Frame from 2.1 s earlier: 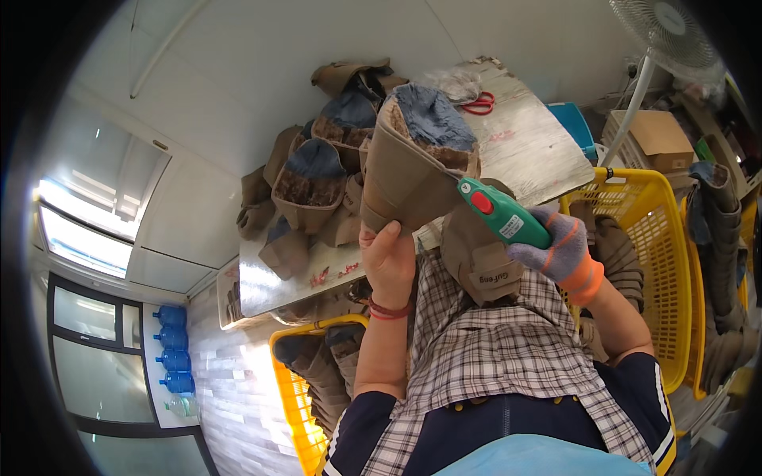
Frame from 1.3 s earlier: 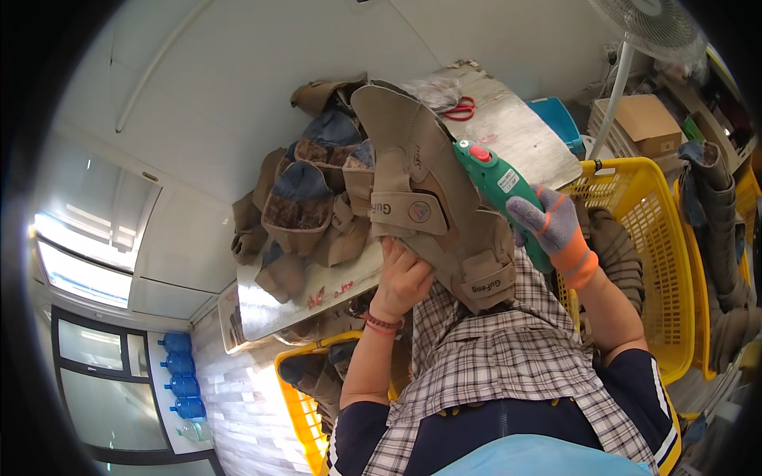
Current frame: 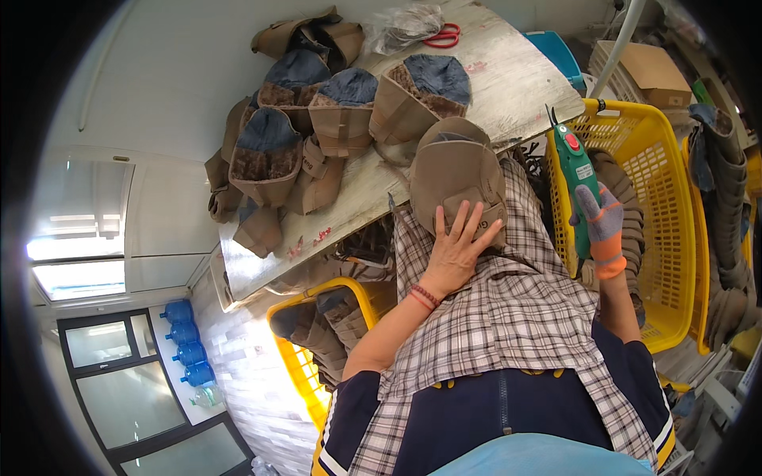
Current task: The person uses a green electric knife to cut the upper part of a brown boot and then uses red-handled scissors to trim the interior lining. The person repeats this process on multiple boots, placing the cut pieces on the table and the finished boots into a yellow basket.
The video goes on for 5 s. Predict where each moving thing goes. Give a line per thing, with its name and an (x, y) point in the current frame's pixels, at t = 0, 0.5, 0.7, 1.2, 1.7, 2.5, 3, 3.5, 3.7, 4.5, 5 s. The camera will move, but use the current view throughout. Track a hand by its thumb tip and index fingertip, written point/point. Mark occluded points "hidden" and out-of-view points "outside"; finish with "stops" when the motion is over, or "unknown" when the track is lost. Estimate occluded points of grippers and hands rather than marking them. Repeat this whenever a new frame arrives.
green electric cutter: (576, 169) (571, 176) (559, 175) (541, 182) (489, 212) (481, 229) (459, 227) (443, 207) (445, 196) (522, 141) (523, 191)
brown fur-lined boot upper: (456, 188) (396, 239) (419, 239) (412, 254) (330, 254) (342, 246) (307, 253) (288, 241) (301, 216) (333, 243) (267, 245)
brown fur-lined boot upper: hidden (467, 192) (473, 226) (479, 236) (384, 206) (403, 197) (343, 161) (339, 133) (335, 125) (370, 177) (293, 179)
left hand: (475, 245)/(496, 221) (361, 225)/(367, 210) (386, 244)/(394, 238) (399, 245)/(414, 236) (312, 241)/(328, 227) (326, 232)/(343, 219) (320, 260)/(320, 229) (372, 254)/(357, 236) (385, 245)/(380, 234) (321, 259)/(323, 231) (248, 263)/(250, 236)
right hand: (579, 190)/(577, 192) (571, 198)/(573, 197) (563, 196)/(563, 199) (540, 208)/(547, 197) (506, 239)/(509, 190) (500, 256)/(504, 208) (471, 265)/(478, 219) (450, 250)/(463, 202) (453, 236)/(467, 199) (529, 170)/(529, 165) (524, 224)/(534, 202)

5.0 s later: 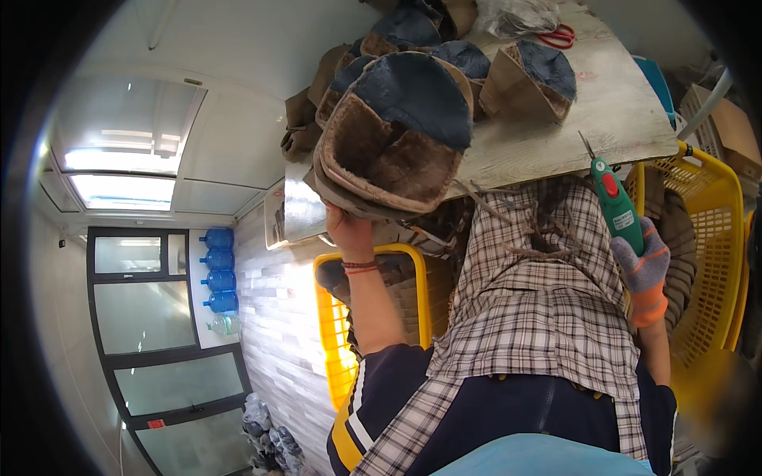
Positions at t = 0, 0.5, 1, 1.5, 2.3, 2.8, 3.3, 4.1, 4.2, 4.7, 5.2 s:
green electric cutter: (617, 208) (616, 202) (579, 185) (594, 195) (579, 193) (575, 175) (606, 144) (636, 120) (633, 116) (618, 111) (629, 139)
brown fur-lined boot upper: (357, 190) (377, 45) (303, 116) (437, 134) (446, 111) (462, 87) (468, 80) (475, 164) (483, 173) (519, 217) (533, 268)
brown fur-lined boot upper: (399, 131) (456, 46) (454, 74) stops
left hand: (323, 205)/(330, 178) (367, 76)/(367, 64) (253, 171)/(259, 148) (361, 142)/(378, 127) (375, 143)/(383, 110) (445, 163)/(439, 126) (479, 174)/(493, 156) (378, 183)/(397, 179) (387, 186)/(404, 187) (430, 189)/(445, 196) (470, 238)/(485, 231)
right hand: (611, 240)/(622, 221) (607, 234)/(616, 217) (576, 221)/(596, 183) (590, 222)/(615, 180) (568, 228)/(593, 182) (559, 216)/(576, 172) (583, 180)/(588, 161) (627, 123)/(644, 143) (624, 118)/(641, 132) (613, 126)/(633, 109) (591, 60)/(588, 54)

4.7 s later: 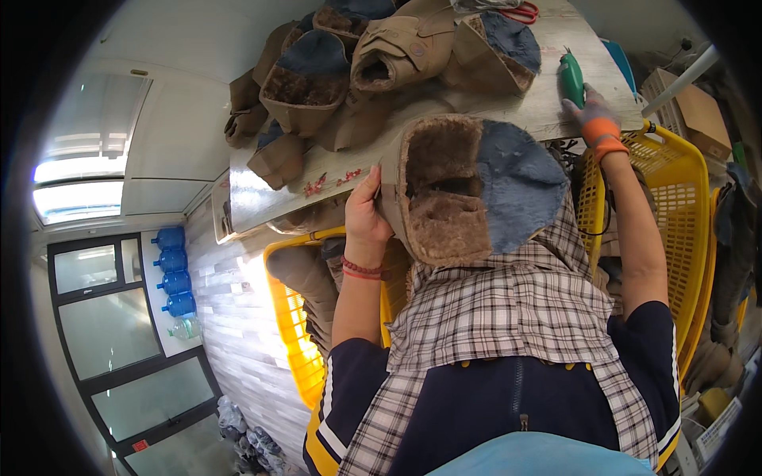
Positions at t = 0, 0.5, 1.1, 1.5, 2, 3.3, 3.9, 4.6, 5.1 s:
green electric cutter: (573, 83) (586, 110) stops
red-handled scissors: (517, 12) (517, 12) (539, 19) (584, 105) (503, 207) (512, 206) (673, 199) (643, 124) (584, 175)
brown fur-lined boot upper: (495, 54) (495, 54) (495, 54) (495, 54) (495, 54) (495, 54) (516, 71) (596, 142) (582, 189)
brown fur-lined boot upper: (468, 190) (485, 242) (485, 261) (476, 217) (467, 217) (507, 202) (622, 178) (519, 130) (527, 187)
left hand: (371, 166)/(387, 172) (416, 215)/(432, 208) (408, 247)/(425, 237) (406, 233)/(425, 224) (407, 225)/(419, 213) (445, 199)/(454, 184) (431, 90)/(443, 83) (467, 119)/(482, 103) (483, 186)/(484, 173)
right hand: (566, 100)/(587, 85) (545, 37)/(543, 32) (558, 39)/(563, 35) (615, 117)/(601, 97) (517, 226)/(519, 203) (483, 234)/(494, 208) (611, 202)/(628, 193) (572, 137)/(580, 126) (544, 203)/(553, 172)

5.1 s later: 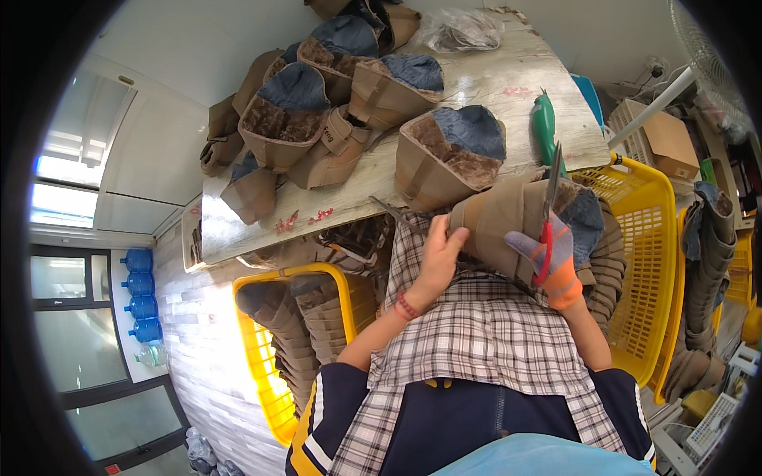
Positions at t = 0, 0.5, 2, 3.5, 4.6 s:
red-handled scissors: (549, 220) (626, 226) (532, 248) (519, 254) (533, 232)
brown fur-lined boot upper: (548, 228) (591, 223) (479, 261) (475, 268) hidden
brown fur-lined boot upper: (494, 224) (545, 211) (445, 275) (442, 278) hidden
brown fur-lined boot upper: (450, 155) (451, 174) (503, 257) (511, 265) (515, 260)
brown fur-lined boot upper: (285, 115) (285, 115) (285, 115) (347, 186) (423, 216)
left hand: (451, 223)/(453, 210) (385, 196)/(393, 187) (335, 215)/(343, 221) (282, 221)/(289, 206) (464, 276)/(467, 268)
right hand: (511, 240)/(520, 209) (574, 226)/(603, 185) (507, 268)/(497, 265) (488, 275)/(489, 252) (539, 256)/(554, 223)

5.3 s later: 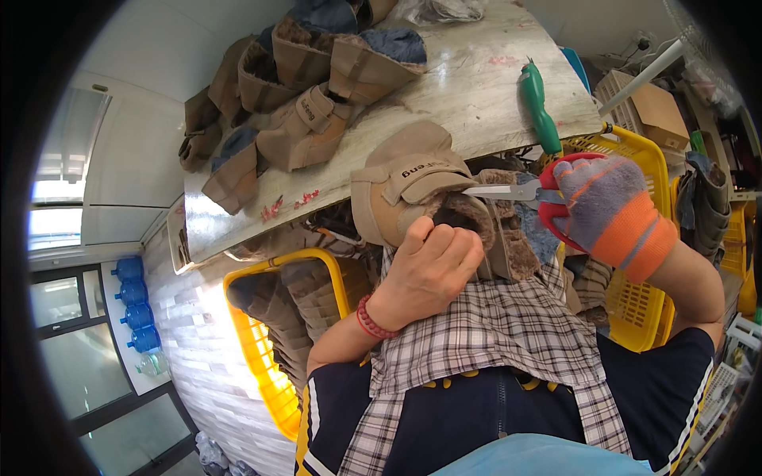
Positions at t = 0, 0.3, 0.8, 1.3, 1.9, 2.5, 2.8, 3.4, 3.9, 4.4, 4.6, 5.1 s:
red-handled scissors: (536, 194) (590, 187) (614, 224) (636, 238) (660, 237) (534, 193) (528, 189) (550, 208) (589, 214) (583, 178) (599, 216) (549, 217)
brown fur-lined boot upper: hidden (434, 247) (434, 247) (434, 247) (433, 247) (432, 246) (424, 241) (404, 242) stops
brown fur-lined boot upper: (414, 184) (422, 179) (548, 197) (577, 237) (590, 231) (546, 232) (529, 221) (525, 215) (528, 221) hidden hidden hidden
brown fur-lined boot upper: (376, 65) (376, 65) (376, 65) (376, 65) (376, 65) (376, 65) (376, 65) (376, 65) (404, 73) (542, 122) (596, 202) (539, 233)
left hand: (462, 258)/(471, 240) (379, 202)/(370, 192) (524, 254)/(532, 242) (544, 244)/(557, 206) (475, 199)/(477, 187) (419, 230)/(435, 222) (415, 231)/(427, 214) (346, 87)/(355, 89) (332, 123)/(345, 115) (426, 128)/(450, 121) (514, 181)/(523, 158) (486, 242)/(485, 233)
right hand: (553, 211)/(559, 181) (567, 201)/(571, 171) (561, 250)/(566, 210) (607, 250)/(586, 212) (625, 249)/(624, 216) (515, 214)/(516, 207) (517, 194)/(488, 197) (545, 206)/(524, 210) (571, 215)/(560, 209) (543, 204)/(560, 173) (559, 209)/(578, 184) (514, 242)/(510, 211)

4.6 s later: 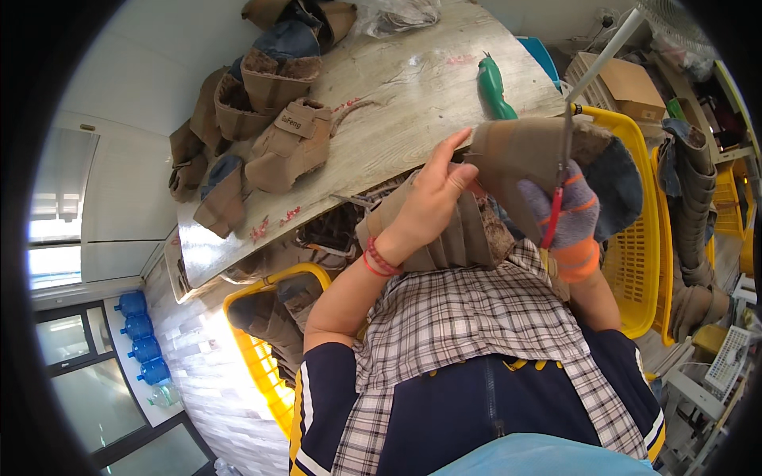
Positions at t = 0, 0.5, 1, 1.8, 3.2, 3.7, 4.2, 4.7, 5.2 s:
red-handled scissors: (558, 190) (516, 201) (539, 211) (560, 164) (520, 208) (580, 215) (595, 203) (515, 123) (541, 133)
brown fur-lined boot upper: (550, 176) (505, 218) (508, 218) (504, 219) hidden hidden hidden hidden hidden
brown fur-lined boot upper: (289, 145) (289, 145) (289, 145) (316, 113) (521, 222) (545, 219) (539, 226) hidden hidden
brown fur-lined boot upper: (221, 196) (221, 196) (221, 196) (221, 196) (221, 196) (220, 204) (246, 172) (501, 164) (501, 165)
left hand: (469, 171)/(476, 149) (456, 234)/(453, 225) (294, 183)/(290, 184) (291, 148)/(295, 141) (476, 249)/(479, 238) (230, 221)/(216, 210) (265, 249)/(268, 244) (452, 203)/(456, 197) (495, 251)/(508, 243)
right hand: (517, 190)/(532, 163) (484, 231)/(478, 202) (529, 217)/(518, 209) (537, 164)/(521, 157) (497, 223)/(498, 210) (576, 212)/(559, 213) (581, 206)/(560, 189) (494, 139)/(490, 151) (515, 152)/(523, 144)

